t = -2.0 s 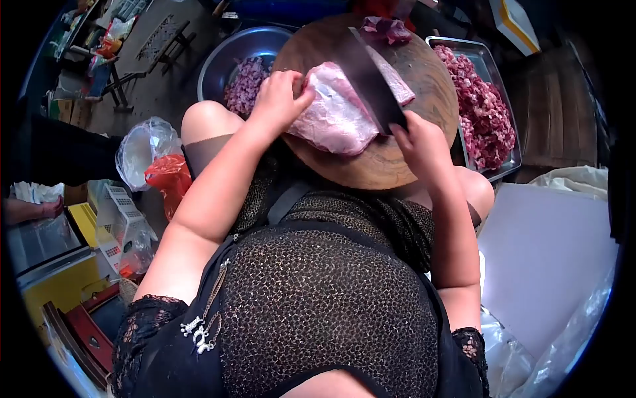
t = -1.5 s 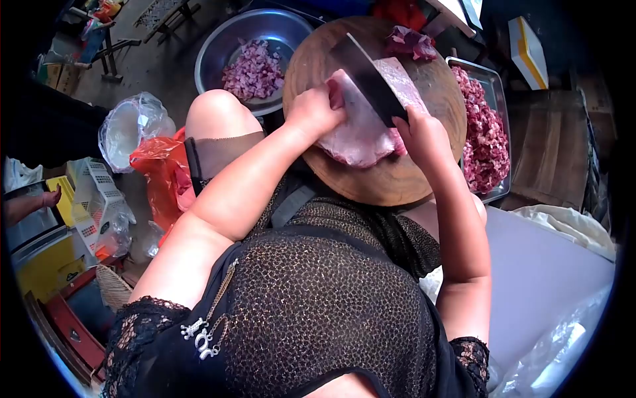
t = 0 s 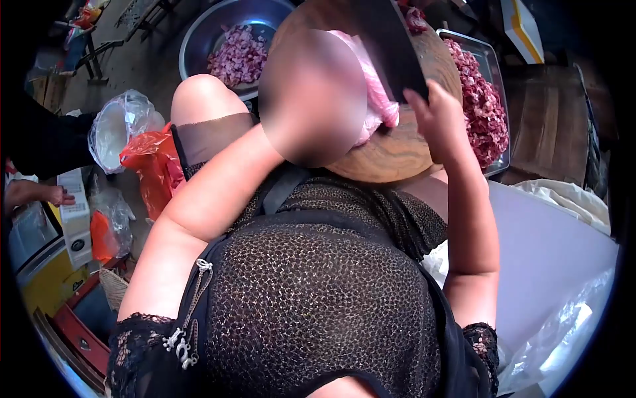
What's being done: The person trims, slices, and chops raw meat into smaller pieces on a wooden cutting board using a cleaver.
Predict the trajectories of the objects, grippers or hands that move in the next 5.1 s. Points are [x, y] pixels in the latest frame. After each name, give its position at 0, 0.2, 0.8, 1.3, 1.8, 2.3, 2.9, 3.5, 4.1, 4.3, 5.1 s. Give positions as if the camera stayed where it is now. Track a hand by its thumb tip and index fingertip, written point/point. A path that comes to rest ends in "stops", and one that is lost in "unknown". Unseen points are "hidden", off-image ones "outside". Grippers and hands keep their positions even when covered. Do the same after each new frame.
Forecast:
cleaver with wooden handle: [392, 48] [380, 105] [362, 86] [389, 65] [366, 82] [450, 58] [480, 89] [482, 96] [495, 100] [492, 99] [462, 92]
large chunk of raw pork: [343, 99] [338, 103] [324, 101] [325, 95] [328, 98] [338, 106] [356, 67] [363, 104] [399, 108] [455, 81] [340, 97]
rectangular slab of pink pork: [390, 65] [390, 65] [390, 65] [390, 65] [390, 65] [404, 42] stops
left hand: [347, 113]/[353, 86] [353, 144]/[364, 117] [353, 142]/[364, 123] [339, 138]/[353, 125] [344, 145]/[361, 132] [331, 140]/[369, 113] [357, 48]/[365, 36] [363, 65]/[354, 46] [422, 93]/[416, 81] [432, 59]/[434, 41] [300, 85]/[303, 69]
right hand: [406, 92]/[414, 92] [407, 137]/[418, 138] [392, 121]/[392, 115] [409, 107]/[419, 103] [381, 111]/[388, 113] [456, 93]/[461, 94] [470, 107]/[471, 115] [471, 115]/[470, 123] [484, 117]/[481, 125] [482, 116]/[479, 124] [455, 127]/[453, 130]

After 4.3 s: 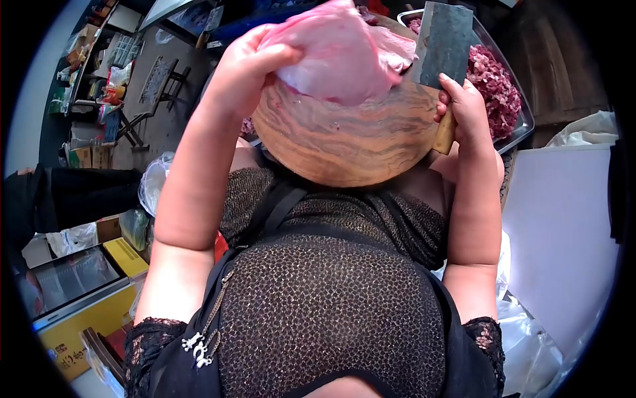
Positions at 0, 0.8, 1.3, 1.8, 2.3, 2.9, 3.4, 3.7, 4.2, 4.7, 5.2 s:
cleaver with wooden handle: [443, 50] [409, 60] [345, 102] [349, 98] [351, 92] [348, 106] [309, 79] [290, 67] [295, 69] [302, 72] [378, 89]
large chunk of raw pork: [333, 55] [315, 117] [303, 114] [304, 107] [305, 111] [305, 112] [298, 111] [294, 117] [297, 115] [297, 116] [302, 114]
left hand: [297, 53]/[306, 35] [274, 118]/[276, 104] [333, 112]/[339, 102] [329, 110]/[335, 97] [329, 112]/[331, 95] [329, 116]/[334, 97] [327, 116]/[333, 95] [326, 117]/[328, 99] [324, 118]/[330, 98] [325, 116]/[330, 94] [325, 121]/[333, 103]
right hand: [441, 74]/[445, 84] [418, 100]/[422, 104] [380, 148]/[380, 130] [382, 131]/[389, 133] [391, 120]/[396, 122] [390, 142]/[391, 140] [371, 120]/[379, 124] [324, 85]/[327, 85] [391, 131]/[400, 132] [343, 90]/[345, 92] [408, 123]/[417, 123]

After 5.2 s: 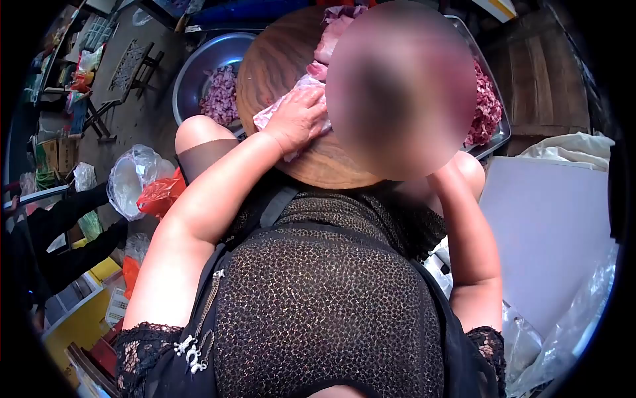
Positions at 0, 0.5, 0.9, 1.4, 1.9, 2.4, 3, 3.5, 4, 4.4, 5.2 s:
cleaver with wooden handle: [378, 95] [290, 63] [309, 80] [336, 106] [286, 67] [341, 85] [294, 63] [363, 115] [326, 115] [279, 70] [332, 106]
large chunk of raw pork: [298, 113] [290, 119] [288, 115] [293, 113] [286, 111] [290, 115] [293, 115] [293, 118] [287, 117] stops
left hand: [321, 122]/[331, 104] [319, 121]/[324, 98] [316, 121]/[326, 101] [329, 119]/[337, 105] [323, 115]/[331, 100] [322, 126]/[330, 109] [327, 124]/[338, 109] [316, 122]/[323, 105] [318, 122]/[325, 102] [314, 121]/[319, 104] [315, 126]/[322, 107]
right hand: [404, 132]/[411, 131] [329, 86]/[334, 85] [339, 66]/[345, 64] [372, 141]/[381, 142] [328, 93]/[333, 97] [368, 115]/[374, 117] [325, 89]/[333, 93] [391, 144]/[397, 148] [374, 149]/[376, 150] [322, 99]/[323, 101] [364, 136]/[372, 136]

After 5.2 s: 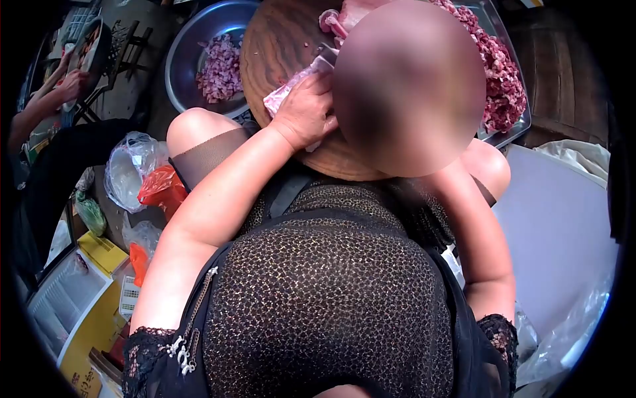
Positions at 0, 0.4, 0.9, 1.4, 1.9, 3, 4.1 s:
cleaver with wooden handle: [360, 90] [319, 49] hidden hidden hidden [361, 82] [273, 52]
left hand: [339, 111]/[348, 89] [340, 111]/[354, 86] [332, 111]/[335, 85] [328, 113]/[331, 87] [328, 116]/[335, 97] [330, 118]/[338, 96] [327, 118]/[333, 100]
right hand: [398, 127]/[405, 128] [362, 78]/[366, 76] [412, 149]/[413, 137] [392, 133]/[402, 136] [328, 43]/[340, 44] [400, 117]/[410, 116] [323, 81]/[330, 77]

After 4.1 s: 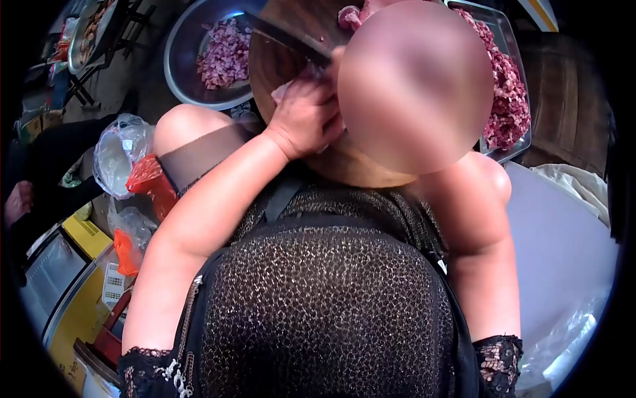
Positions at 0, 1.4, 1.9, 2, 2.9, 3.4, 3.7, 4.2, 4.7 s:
cleaver with wooden handle: [290, 43] hidden [346, 109] [344, 104] [372, 75] [365, 117] [306, 59] [415, 112] [345, 115]
left hand: [339, 120]/[348, 102] [330, 123]/[340, 100] [331, 123]/[336, 100] [331, 122]/[336, 100] [329, 119]/[338, 101] [333, 122]/[342, 106] [338, 121]/[345, 108] [315, 103]/[314, 72] [319, 119]/[322, 97]
right hand: [340, 81]/[347, 77] [418, 133]/[421, 115] [395, 159]/[400, 156] [398, 159]/[400, 156] [405, 115]/[418, 115] [399, 167]/[408, 168] [361, 112]/[363, 109] [430, 161]/[434, 165] [392, 154]/[402, 155]

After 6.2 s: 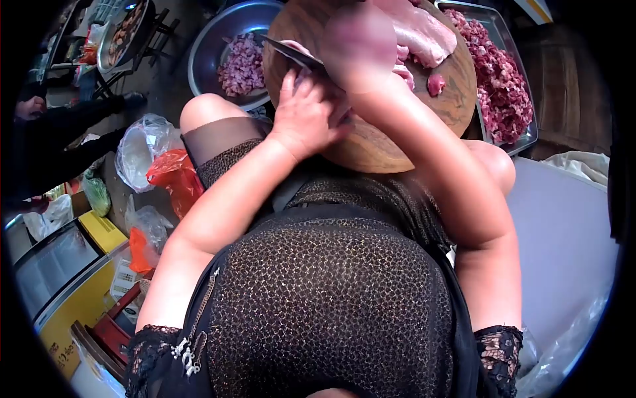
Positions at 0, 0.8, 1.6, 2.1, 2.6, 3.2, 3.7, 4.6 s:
cleaver with wooden handle: [304, 59] [408, 75] [403, 86] [401, 108] [368, 106] [320, 32] [386, 117] [392, 103]
large chunk of raw pork: [318, 100] [303, 15] [253, 8] [354, 101] [349, 99] stops
thin strip of pork: hidden hidden hidden hidden [366, 88] [366, 88] [364, 74] [317, 23]
left hand: [347, 121]/[341, 98] [284, 12]/outside [249, 25]/outside [354, 113]/[359, 101] [357, 115]/[364, 96] [357, 116]/[361, 103] [356, 117]/[362, 102] [352, 121]/[357, 108]
right hand: [353, 92]/[356, 91] [426, 114]/[435, 118] [420, 122]/[423, 127] [425, 163]/[428, 152] [403, 155]/[406, 145] [347, 54]/[358, 59] [414, 161]/[422, 157] [418, 149]/[423, 146]

